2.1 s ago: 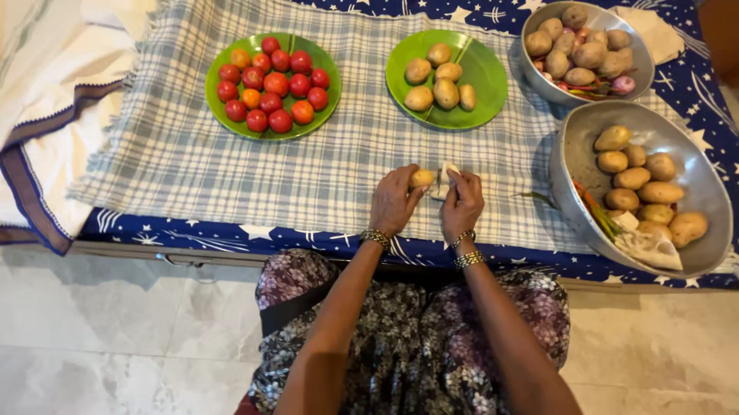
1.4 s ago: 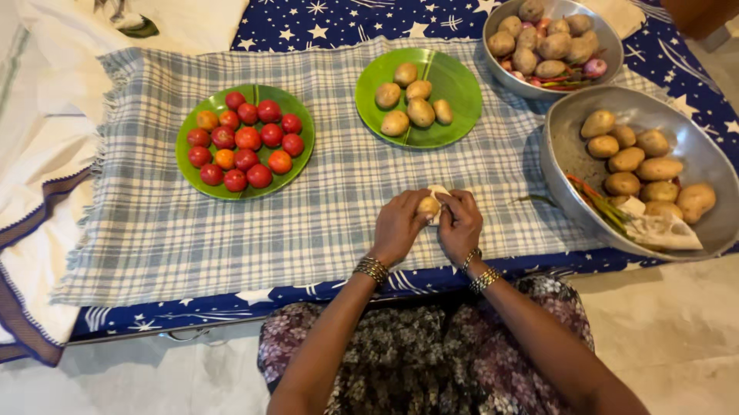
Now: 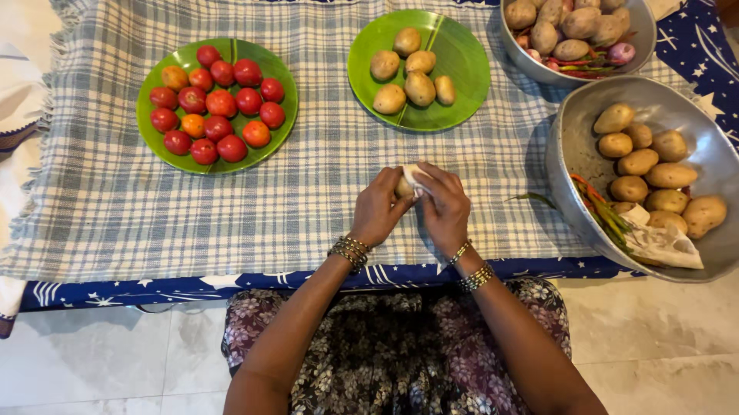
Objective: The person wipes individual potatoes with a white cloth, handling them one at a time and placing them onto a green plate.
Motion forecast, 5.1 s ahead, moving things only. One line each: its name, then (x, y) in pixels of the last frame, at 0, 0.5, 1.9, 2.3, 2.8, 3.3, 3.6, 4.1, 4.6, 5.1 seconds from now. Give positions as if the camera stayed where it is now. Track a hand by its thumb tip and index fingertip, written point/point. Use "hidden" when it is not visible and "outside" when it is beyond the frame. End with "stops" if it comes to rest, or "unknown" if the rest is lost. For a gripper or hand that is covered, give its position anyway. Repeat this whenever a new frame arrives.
left hand: (416, 198)/(405, 171) (407, 201)/(406, 169) (420, 200)/(409, 176) (410, 201)/(406, 176) (425, 201)/(413, 173) (412, 186)/(389, 162) (458, 243)/(479, 234) (447, 223)/(476, 211) (462, 241)/(485, 234) (475, 261)/(502, 260)
right hand: (421, 191)/(415, 172) (407, 207)/(401, 185) (426, 185)/(416, 169) (411, 202)/(402, 183) (429, 175)/(422, 165) (429, 175)/(423, 165) (427, 170)/(420, 161) (428, 171)/(422, 162) (426, 170)/(419, 160) (426, 165)/(420, 157)

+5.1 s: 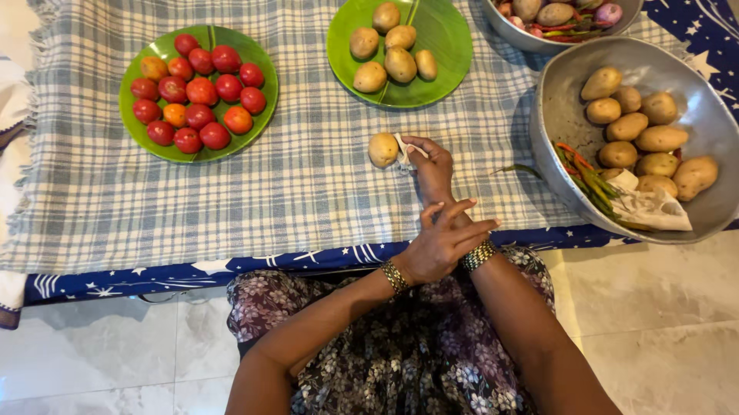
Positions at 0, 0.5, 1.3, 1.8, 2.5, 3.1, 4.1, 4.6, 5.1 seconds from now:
small white wiping cloth: (404, 153) (404, 154) (404, 157) (397, 167) (417, 149) (417, 149) (427, 148) (402, 160) (425, 178)
left hand: (461, 240)/(488, 238) (454, 266)/(493, 221) (404, 177)/(389, 136) (323, 141)/(326, 134) (309, 147)/(338, 135) (397, 152)/(396, 137) (382, 170)/(371, 144) (380, 178)/(359, 130) (398, 186)/(390, 152)
right hand: (408, 148)/(403, 140) (409, 147)/(404, 139) (408, 154)/(401, 143) (397, 178)/(407, 140) (353, 231)/(317, 217) (333, 285)/(318, 266) (439, 158)/(451, 142) (425, 163)/(427, 154) (450, 158)/(446, 153)

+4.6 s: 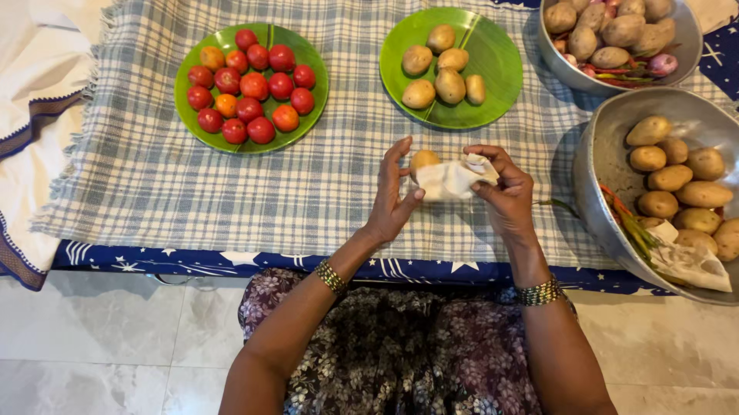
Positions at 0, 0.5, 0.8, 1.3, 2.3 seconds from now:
small white wiping cloth: (455, 178) (477, 199) (461, 190) (446, 182) (445, 181)
left hand: (424, 190)/(408, 140) (440, 201)/(433, 166) (442, 194)/(440, 173) (433, 191)/(424, 164) (441, 193)/(426, 157)
right hand: (469, 183)/(473, 174) (497, 182)/(494, 177) (470, 182)/(484, 140) (452, 187)/(462, 159) (461, 186)/(460, 172)

